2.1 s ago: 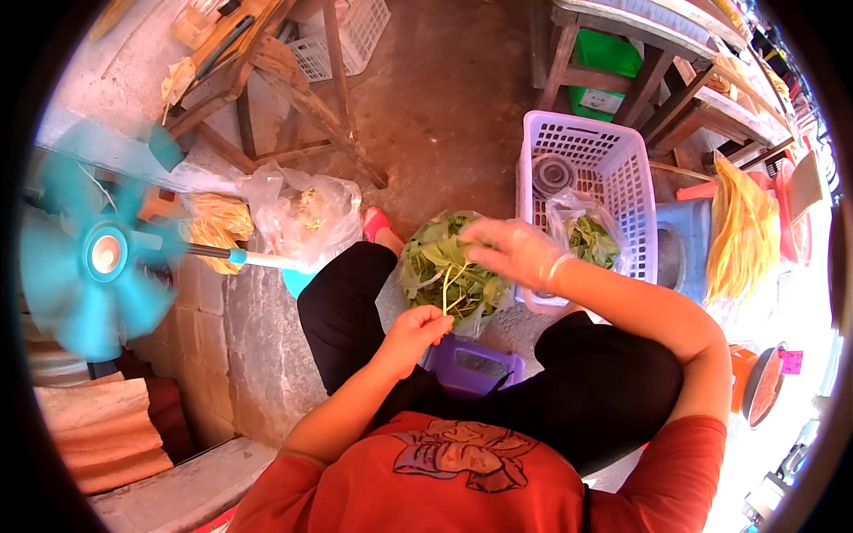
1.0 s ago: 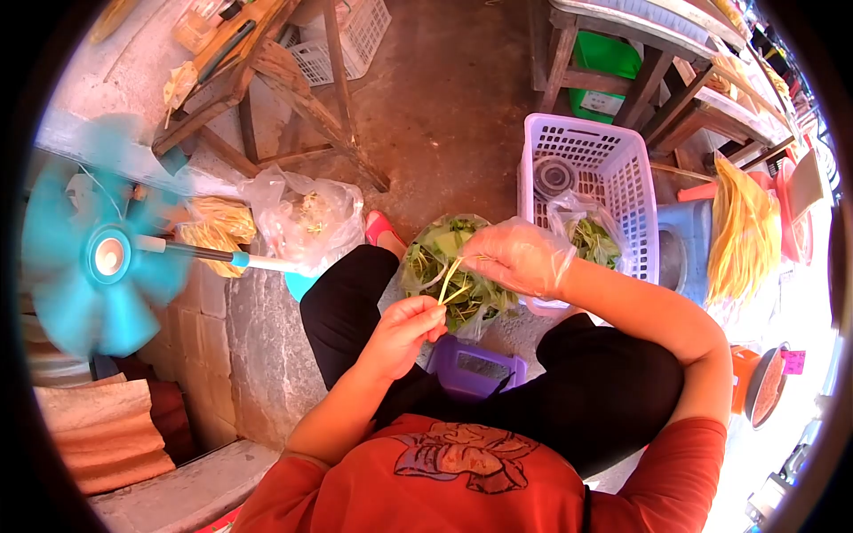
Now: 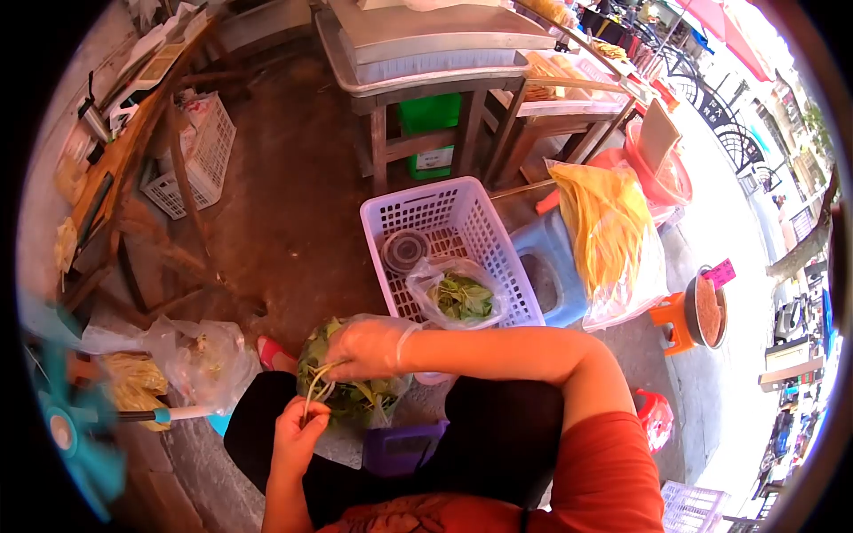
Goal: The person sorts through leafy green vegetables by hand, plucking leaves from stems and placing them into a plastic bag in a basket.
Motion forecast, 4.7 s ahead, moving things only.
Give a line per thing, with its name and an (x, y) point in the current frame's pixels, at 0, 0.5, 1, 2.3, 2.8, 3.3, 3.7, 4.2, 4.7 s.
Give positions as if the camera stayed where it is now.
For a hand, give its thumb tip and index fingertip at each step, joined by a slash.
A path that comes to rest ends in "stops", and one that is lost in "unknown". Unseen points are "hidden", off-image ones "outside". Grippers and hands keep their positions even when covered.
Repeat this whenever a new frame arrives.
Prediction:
leafy green stem: (317, 386) (320, 388) (319, 386) (290, 396) (353, 348) (330, 366) (315, 379) (314, 367) (311, 372)
bunch of green leaves: hidden hidden hidden (380, 319) (380, 326) (359, 373) (370, 375) (372, 383) (365, 383)
left hand: (323, 414)/(324, 421) (318, 401)/(325, 414) (316, 399)/(323, 411) (288, 374)/(296, 362) (359, 346)/(352, 346) (329, 369)/(326, 372) (309, 385)/(312, 395) (305, 372)/(312, 382) (307, 375)/(311, 384)
right hand: (338, 380)/(333, 367) (347, 378)/(346, 370) (345, 368)/(346, 358) (371, 274)/(372, 289) (369, 284)/(372, 295) (355, 356)/(343, 341) (342, 351)/(338, 338) (345, 363)/(344, 355) (334, 351)/(334, 342)

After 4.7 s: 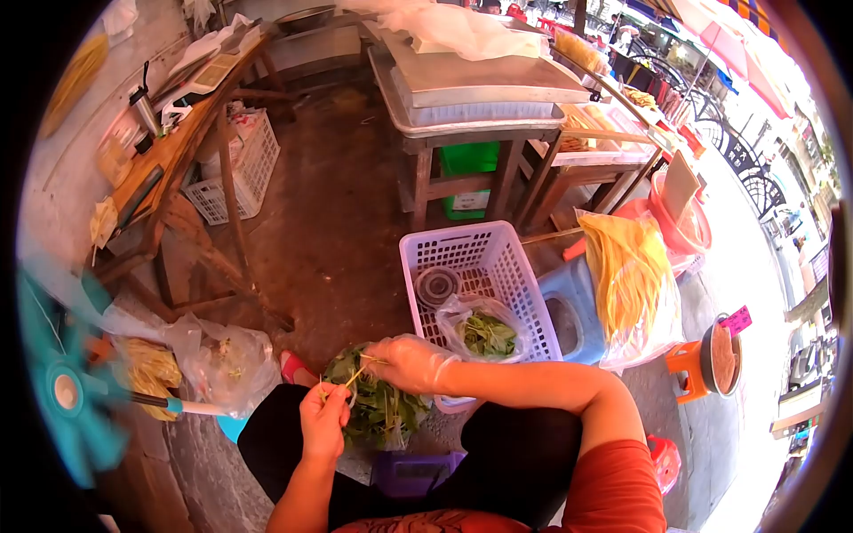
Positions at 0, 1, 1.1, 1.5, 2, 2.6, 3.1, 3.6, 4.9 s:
leafy green stem: (345, 384) (311, 406) (323, 409) (325, 422) (218, 358) hidden hidden hidden hidden
bunch of green leaves: (396, 400) (396, 370) (398, 370) (405, 368) (406, 369) (411, 359) (412, 358) (413, 364) (389, 379)
left hand: (341, 387)/(344, 396) (305, 386)/(308, 381) (318, 392)/(322, 385) (316, 407)/(317, 401) (217, 357)/(219, 358) (358, 395)/(347, 375) (363, 372)/(359, 370) (353, 379)/(351, 385) (324, 369)/(333, 370)
right hand: (371, 367)/(371, 360) (398, 330)/(395, 330) (399, 329)/(397, 330) (405, 326)/(406, 328) (406, 328)/(404, 329) (413, 322)/(412, 325) (415, 319)/(414, 323) (412, 323)/(411, 326) (378, 362)/(379, 351)

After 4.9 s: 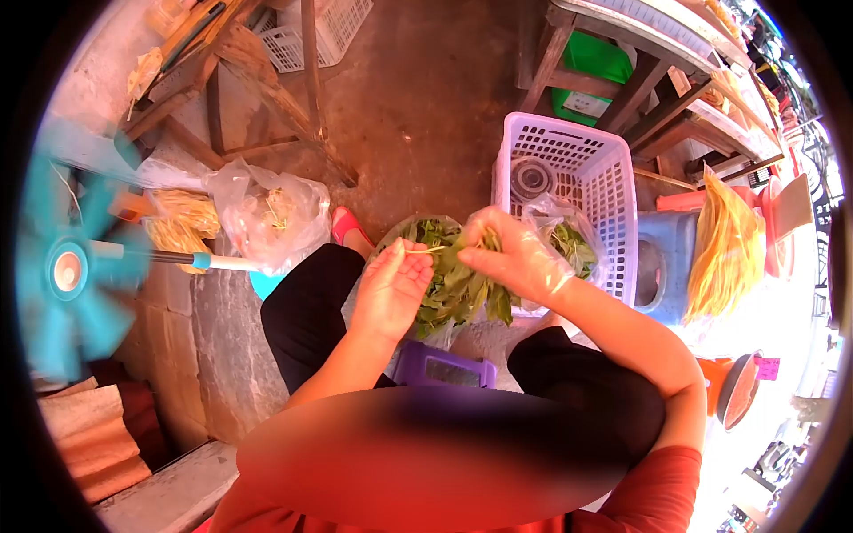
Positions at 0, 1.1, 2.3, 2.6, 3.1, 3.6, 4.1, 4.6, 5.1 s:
bunch of green leaves: (477, 277) (490, 284) (480, 285) (466, 302) (464, 282) (523, 254) (567, 253) (563, 245) (568, 251)
leafy green stem: hidden (386, 272) (427, 262) (428, 240) (432, 229) (411, 250) (419, 328) (388, 278) (391, 274)
left hand: (394, 244)/(406, 247) (392, 270)/(383, 274) (390, 235)/(401, 243) (398, 223)/(411, 231) (398, 224)/(413, 226) (372, 244)/(385, 242) (428, 302)/(433, 303) (407, 279)/(401, 277) (414, 277)/(404, 279)
right hand: (470, 252)/(474, 238) (480, 248)/(481, 240) (477, 240)/(478, 247) (453, 258)/(455, 248) (463, 235)/(462, 241) (529, 219)/(526, 210) (584, 235)/(587, 237) (573, 239)/(579, 228) (592, 233)/(591, 229)

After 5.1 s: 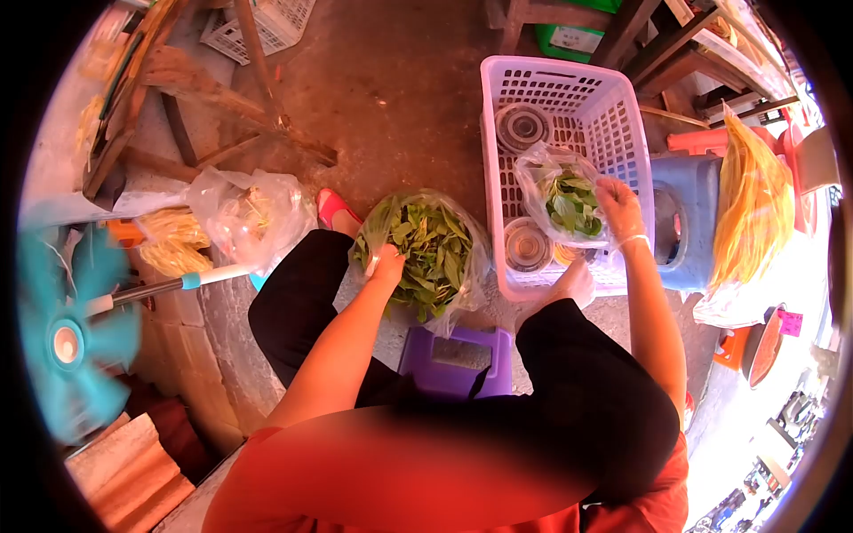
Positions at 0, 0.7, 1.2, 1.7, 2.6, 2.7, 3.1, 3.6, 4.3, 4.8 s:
leafy green sprig: hidden (364, 292) (373, 297) (382, 301) (367, 329) (361, 339) (336, 345) (392, 248) (303, 292) (250, 215)
small bunch of green leaves: hidden hidden hidden hidden hidden hidden (393, 330) (450, 283) (458, 275) (518, 239)
left hand: (406, 256)/(396, 260) (357, 287)/(353, 301) (354, 310)/(363, 299) (360, 298)/(366, 297) (346, 343)/(356, 335) (338, 338)/(346, 329) (315, 341)/(325, 337) (377, 250)/(384, 240) (272, 262)/(281, 258) (237, 212)/(239, 213)
right hand: (599, 189)/(597, 183) (386, 314)/(390, 286) (386, 307)/(397, 288) (427, 278)/(440, 251) (390, 307)/(380, 308) (425, 281)/(413, 285) (355, 351)/(347, 338) (444, 261)/(424, 264) (455, 252)/(448, 255) (511, 178)/(503, 185)

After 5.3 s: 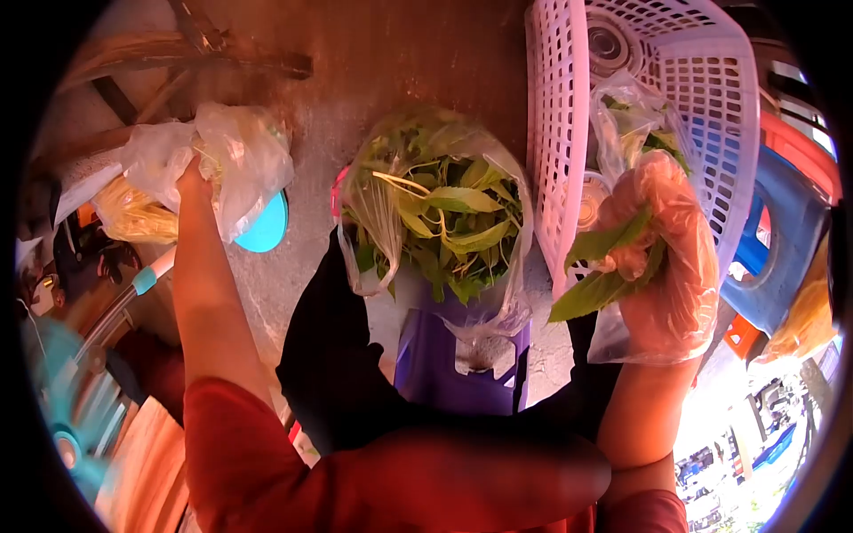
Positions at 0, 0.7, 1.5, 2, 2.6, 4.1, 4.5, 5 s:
small bunch of green leaves: (608, 266) (665, 176) stops
branching leafy sprig: (433, 200) (444, 202) (474, 340) (480, 266) (581, 274) (452, 443) (430, 434) (413, 365)
left hand: (198, 153)/(196, 156) (438, 215)/(421, 209) (446, 363)/(441, 346) (419, 338)/(448, 310) (436, 402)/(468, 386) (379, 451)/(398, 427) (373, 450)/(389, 425) (405, 396)/(387, 384)
right hand: (672, 187)/(647, 195) (754, 183)/(744, 172) (549, 419)/(541, 404) (453, 467)/(463, 460) (542, 475)/(557, 471) (509, 481)/(506, 434) (440, 462)/(428, 411) (450, 407)/(468, 385)

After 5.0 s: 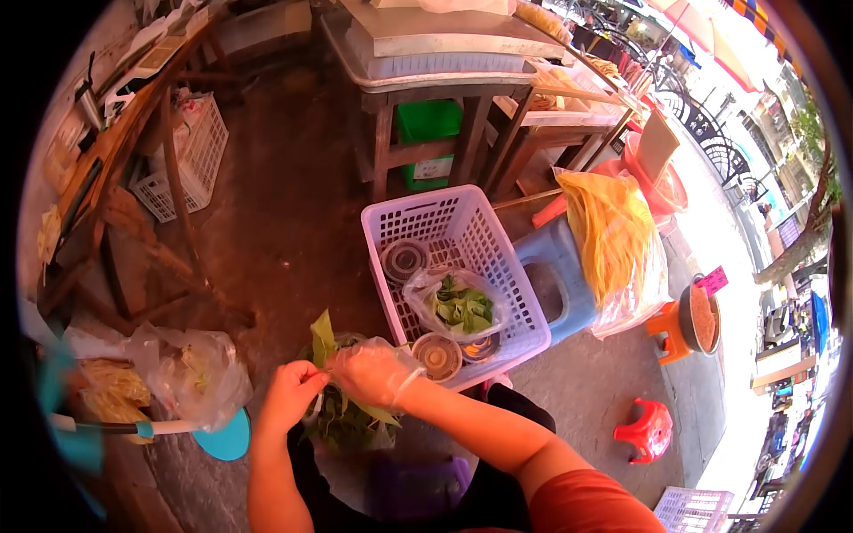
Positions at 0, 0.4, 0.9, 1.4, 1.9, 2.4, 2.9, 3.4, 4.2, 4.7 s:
branching leafy sprig: (327, 366) (334, 362) (316, 345) (325, 340) (185, 371) hidden hidden hidden hidden hidden
bunch of long green leaves: hidden hidden (321, 316) (344, 336) (375, 307) (409, 303) (396, 362) (379, 379) (400, 331) (429, 310)
leafy green sprig: hidden hidden hidden hidden hidden (336, 385) (319, 373) (333, 378) (341, 350) (316, 332)
left hand: (325, 375)/(320, 383) (305, 354)/(304, 353) (302, 345)/(306, 352) (317, 341)/(320, 348) (167, 355)/(170, 357) (339, 390)/(339, 387) (321, 370)/(323, 363) (334, 371)/(330, 356) (338, 362)/(337, 359) (313, 345)/(316, 349)
right hand: (341, 374)/(347, 370) (382, 307)/(383, 310) (330, 360)/(325, 348) (331, 339)/(331, 333) (387, 282)/(383, 282) (413, 259)/(413, 262) (373, 336)/(366, 319) (350, 359)/(351, 361) (390, 286)/(387, 279) (342, 368)/(340, 360)

